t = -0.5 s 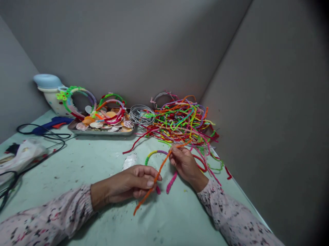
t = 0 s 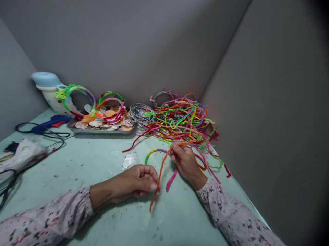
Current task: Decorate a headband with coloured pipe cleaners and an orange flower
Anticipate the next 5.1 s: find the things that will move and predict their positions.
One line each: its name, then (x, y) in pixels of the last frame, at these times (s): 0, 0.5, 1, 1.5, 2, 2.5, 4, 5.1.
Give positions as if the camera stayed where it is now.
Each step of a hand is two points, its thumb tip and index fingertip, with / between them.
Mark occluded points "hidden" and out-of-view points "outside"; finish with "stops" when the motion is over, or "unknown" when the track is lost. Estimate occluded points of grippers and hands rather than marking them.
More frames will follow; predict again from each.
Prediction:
orange pipe cleaner: (164, 159) (165, 157) (166, 163) (161, 170) (161, 173) (152, 187) (142, 199) (121, 204)
left hand: (160, 189)/(156, 183) (162, 192)/(154, 187) (160, 186)/(154, 187) (151, 188)/(149, 192) (156, 178)/(160, 179) (158, 175)/(151, 178) (155, 168)/(151, 175) (155, 175)/(154, 180)
right hand: (173, 144)/(172, 150) (174, 143)/(172, 150) (177, 142)/(175, 146) (180, 141)/(177, 147) (171, 145)/(167, 150) (166, 150)/(162, 151) (165, 151)/(160, 154) (168, 153)/(168, 166)

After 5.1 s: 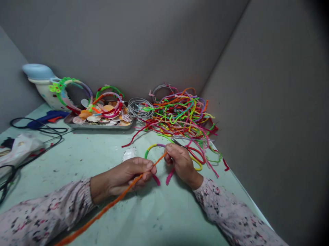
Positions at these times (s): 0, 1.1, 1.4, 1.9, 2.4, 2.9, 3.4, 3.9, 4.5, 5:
orange pipe cleaner: (122, 196) (129, 171) (132, 169) (130, 167) (131, 164) (156, 143) (152, 150) (161, 145) (164, 139) (169, 136)
left hand: (155, 168)/(154, 173) (161, 151)/(162, 152) (159, 149)/(161, 151) (160, 149)/(162, 150) (160, 148)/(162, 150) (160, 145)/(163, 145) (161, 143)/(165, 149) (161, 144)/(163, 149) (159, 143)/(163, 147) (164, 144)/(163, 150)
right hand: (168, 146)/(168, 160) (172, 138)/(167, 143) (170, 138)/(165, 142) (171, 136)/(170, 141) (166, 140)/(165, 146) (177, 127)/(175, 133) (163, 137)/(162, 142) (170, 133)/(169, 140) (171, 134)/(169, 138) (168, 135)/(169, 141)

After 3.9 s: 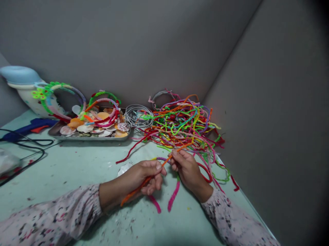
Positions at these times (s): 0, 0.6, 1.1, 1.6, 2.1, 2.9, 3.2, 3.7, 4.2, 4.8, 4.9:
orange pipe cleaner: (162, 166) (166, 158) (172, 155) (173, 157) (173, 158) (186, 158) (175, 152) (176, 154) (182, 147) stops
left hand: (162, 166)/(165, 173) (161, 164)/(166, 170) (167, 167)/(166, 174) (167, 169)/(166, 176) (165, 165)/(165, 170) (167, 170)/(164, 176) (165, 165)/(162, 172) (165, 168)/(164, 173) (163, 163)/(160, 167) (161, 168)/(165, 172) (162, 166)/(165, 172)
right hand: (173, 151)/(171, 159) (174, 151)/(172, 156) (170, 154)/(172, 160) (174, 151)/(177, 159) (181, 146)/(182, 152) (187, 144)/(186, 147) (172, 155)/(168, 157) (172, 156)/(170, 159) (176, 150)/(176, 157) (180, 149)/(179, 153) (180, 149)/(179, 153)

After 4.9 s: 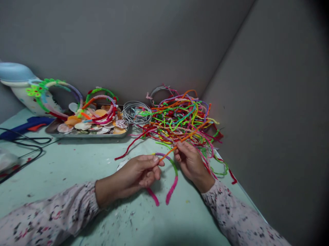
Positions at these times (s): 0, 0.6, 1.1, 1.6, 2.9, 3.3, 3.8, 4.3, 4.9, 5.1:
left hand: (159, 160)/(163, 166) (157, 159)/(156, 159) (156, 159)/(156, 162) (156, 158)/(155, 167) (161, 163)/(158, 158) (158, 160)/(157, 163) (162, 161)/(158, 170) (163, 159)/(159, 164) (158, 157)/(159, 160) (157, 159)/(160, 160)
right hand: (178, 143)/(177, 147) (179, 141)/(179, 147) (178, 142)/(178, 148) (179, 142)/(179, 147) (178, 142)/(177, 148) (178, 142)/(177, 148) (180, 141)/(178, 145) (178, 141)/(176, 149) (170, 155)/(165, 149) (171, 154)/(166, 149)

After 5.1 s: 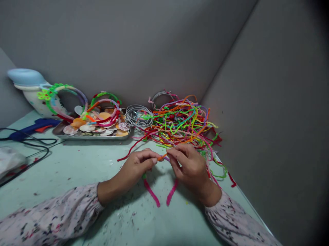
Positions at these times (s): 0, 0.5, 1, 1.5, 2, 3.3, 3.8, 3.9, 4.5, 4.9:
orange pipe cleaner: (183, 148) (184, 146) (176, 151) (175, 169) (162, 181) (161, 191) (149, 192) (146, 194) (145, 193) (143, 187)
left hand: (158, 160)/(162, 162) (160, 161)/(163, 165) (161, 160)/(162, 161) (164, 162)/(163, 165) (166, 163)/(171, 164) (165, 167)/(167, 168) (163, 167)/(164, 168) (163, 168)/(165, 169) (166, 167)/(168, 168) (163, 163)/(162, 166)
right hand: (172, 156)/(168, 151) (173, 156)/(169, 153) (174, 156)/(170, 154) (172, 155)/(171, 155) (169, 155)/(167, 154) (165, 156)/(164, 156) (168, 157)/(164, 150) (167, 157)/(165, 154) stops

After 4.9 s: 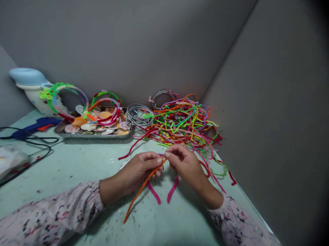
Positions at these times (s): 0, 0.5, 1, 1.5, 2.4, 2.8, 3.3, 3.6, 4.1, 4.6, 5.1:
orange pipe cleaner: (144, 184) (142, 186) (142, 187) (140, 185) (141, 186) (140, 189) (140, 189) (139, 188) (137, 190) (135, 192) (131, 195)
left hand: (164, 161)/(163, 164) (164, 160)/(164, 163) (164, 161)/(163, 164) (163, 160)/(161, 164) (161, 161)/(165, 164) (161, 163)/(164, 167) (162, 163)/(162, 167) (161, 163)/(162, 166) (160, 166)/(162, 169) (161, 168)/(160, 171) (161, 168)/(159, 173)
right hand: (166, 153)/(167, 154) (165, 154)/(166, 154) (164, 154)/(165, 155) (166, 152)/(165, 155) (166, 152)/(166, 154) (165, 154)/(165, 156) (165, 154)/(165, 155) (170, 154)/(166, 149) (170, 162)/(161, 161) (170, 166)/(161, 164) (167, 169)/(163, 170)

